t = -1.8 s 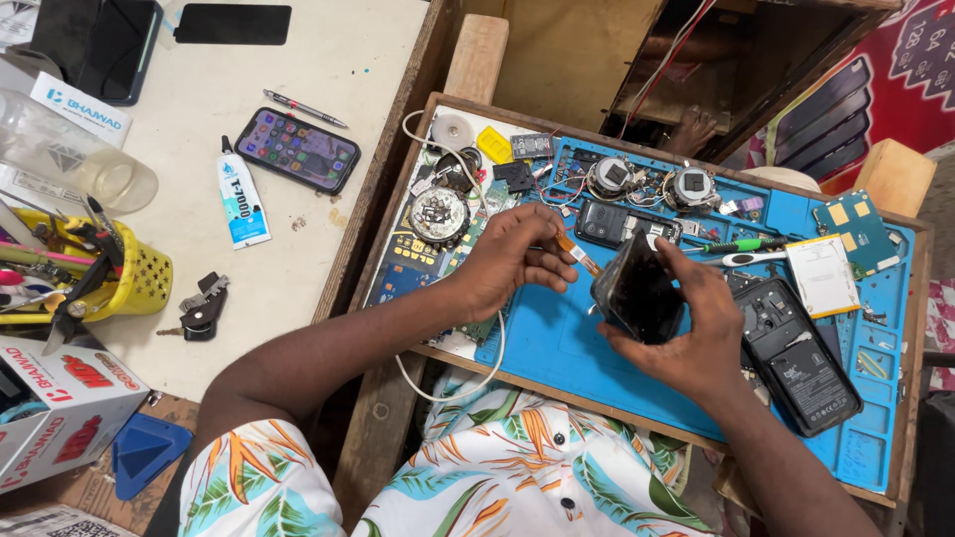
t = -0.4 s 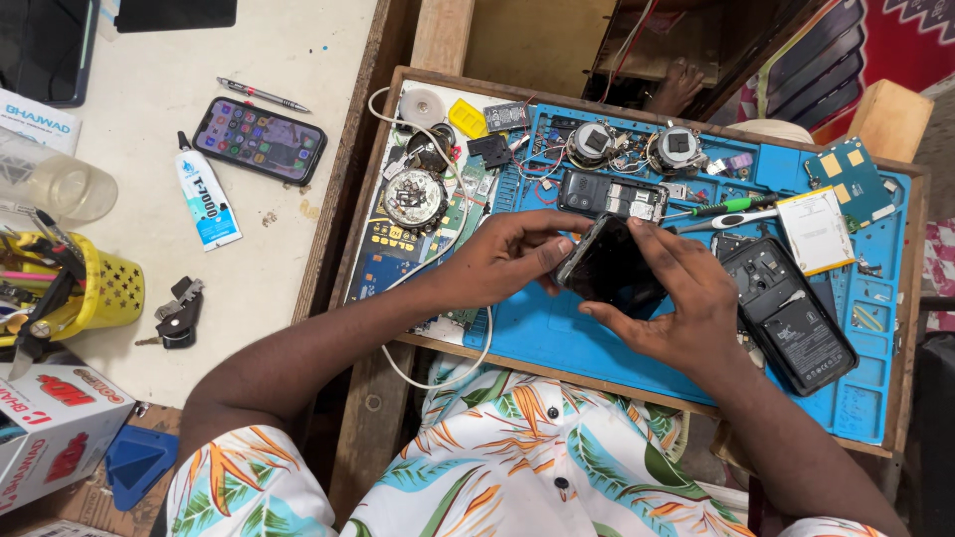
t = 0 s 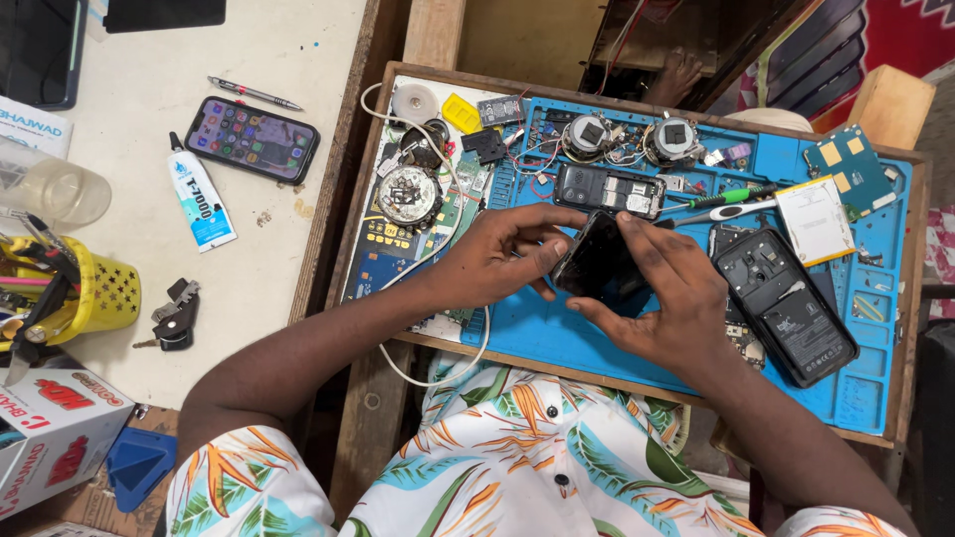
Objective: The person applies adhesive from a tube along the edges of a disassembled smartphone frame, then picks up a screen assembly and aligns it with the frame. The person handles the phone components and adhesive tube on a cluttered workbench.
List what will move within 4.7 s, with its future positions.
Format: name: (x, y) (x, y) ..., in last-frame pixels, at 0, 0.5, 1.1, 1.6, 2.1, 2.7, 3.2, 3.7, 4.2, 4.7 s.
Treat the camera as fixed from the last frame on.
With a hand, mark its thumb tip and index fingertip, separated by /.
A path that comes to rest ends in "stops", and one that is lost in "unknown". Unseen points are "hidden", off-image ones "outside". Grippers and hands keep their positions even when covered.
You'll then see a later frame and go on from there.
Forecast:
black phone screen assembly with frame: (603, 263) (603, 263) (610, 236) (616, 245) (611, 254) (606, 254) (603, 254) (599, 277) (605, 269) (585, 285)
left hand: (561, 249)/(587, 226) (569, 257)/(588, 245) (545, 256)/(554, 179) (541, 287)/(548, 206) (538, 291)/(544, 215) (542, 291)/(550, 217) (539, 291)/(548, 218) (546, 256)/(544, 241) (556, 253)/(547, 234) (574, 257)/(575, 247)
right hand: (574, 305)/(622, 217) (563, 307)/(614, 216) (643, 290)/(671, 198) (655, 290)/(669, 206) (649, 294)/(662, 203) (645, 299)/(652, 200) (642, 304)/(642, 215) (674, 247)/(680, 202) (681, 254)/(671, 242) (648, 274)/(625, 253)

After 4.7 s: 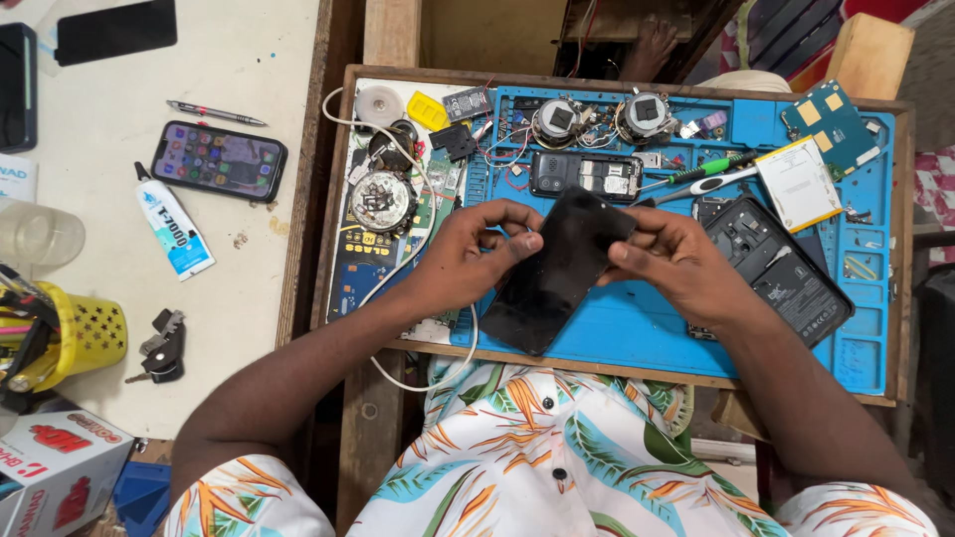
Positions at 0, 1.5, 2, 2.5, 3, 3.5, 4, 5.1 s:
black phone screen assembly with frame: (557, 270) (538, 253) (545, 237) (549, 225) (561, 217) (560, 254) (530, 213) (557, 229)
left hand: (540, 244)/(543, 233) (497, 205)/(510, 184) (500, 229)/(499, 179) (506, 216)/(506, 218) (508, 221)/(504, 217) (551, 296)/(556, 253) (533, 237)/(530, 218) (487, 197)/(491, 164)
right hand: (619, 251)/(596, 232) (585, 283)/(576, 251) (609, 237)/(601, 225) (608, 221)/(598, 224) (602, 235)/(594, 225) (601, 214)/(596, 207) (586, 247)/(568, 237) (642, 201)/(631, 196)

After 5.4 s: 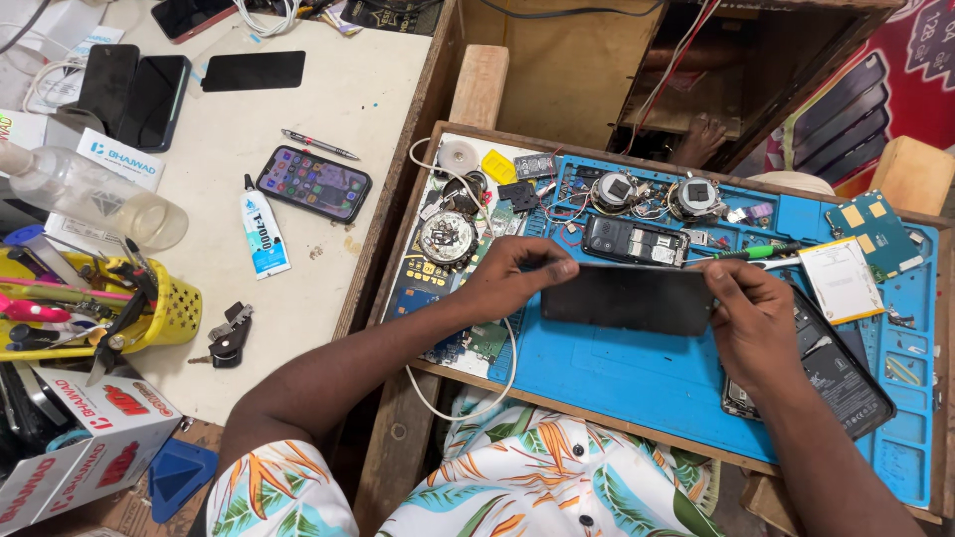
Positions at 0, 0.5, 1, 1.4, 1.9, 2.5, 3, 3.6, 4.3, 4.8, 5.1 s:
black phone screen assembly with frame: (625, 298) (627, 314) (631, 295) (629, 314) (613, 329) (605, 306) (604, 280) (600, 252) (598, 251) (604, 248) (594, 256)
left hand: (572, 270)/(574, 272) (584, 307)/(587, 299) (589, 302)/(580, 317) (601, 330)/(572, 342) (594, 296)/(602, 305) (576, 266)/(584, 263) (552, 232)/(564, 220) (538, 214)/(553, 201) (536, 216)/(549, 198) (576, 267)/(583, 246) (572, 270)/(576, 235)
right hand: (716, 275)/(699, 275) (701, 276)/(686, 276) (698, 285)/(699, 317) (707, 278)/(698, 275) (670, 305)/(662, 291) (637, 349)/(632, 323) (653, 329)/(648, 292) (670, 313)/(669, 290) (660, 321)/(667, 286) (666, 313)/(668, 289) (653, 321)/(668, 300)

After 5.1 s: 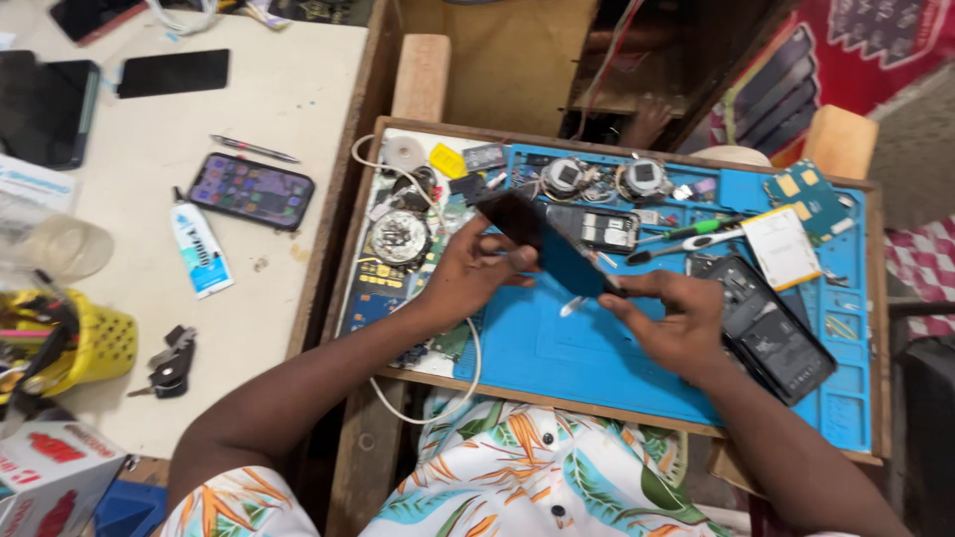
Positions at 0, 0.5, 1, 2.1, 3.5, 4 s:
black phone screen assembly with frame: (546, 243) (537, 257) (545, 277) (580, 320) (570, 342) (556, 329)
left hand: (525, 259)/(528, 223) (539, 292)/(547, 275) (536, 307)/(547, 273) (544, 356)/(596, 271) (547, 319)/(562, 302) (538, 324)/(539, 300)
right hand: (609, 303)/(621, 281) (568, 350)/(573, 323) (592, 319)/(583, 297) (634, 307)/(626, 274) (619, 294)/(610, 293) (618, 288)/(621, 277)

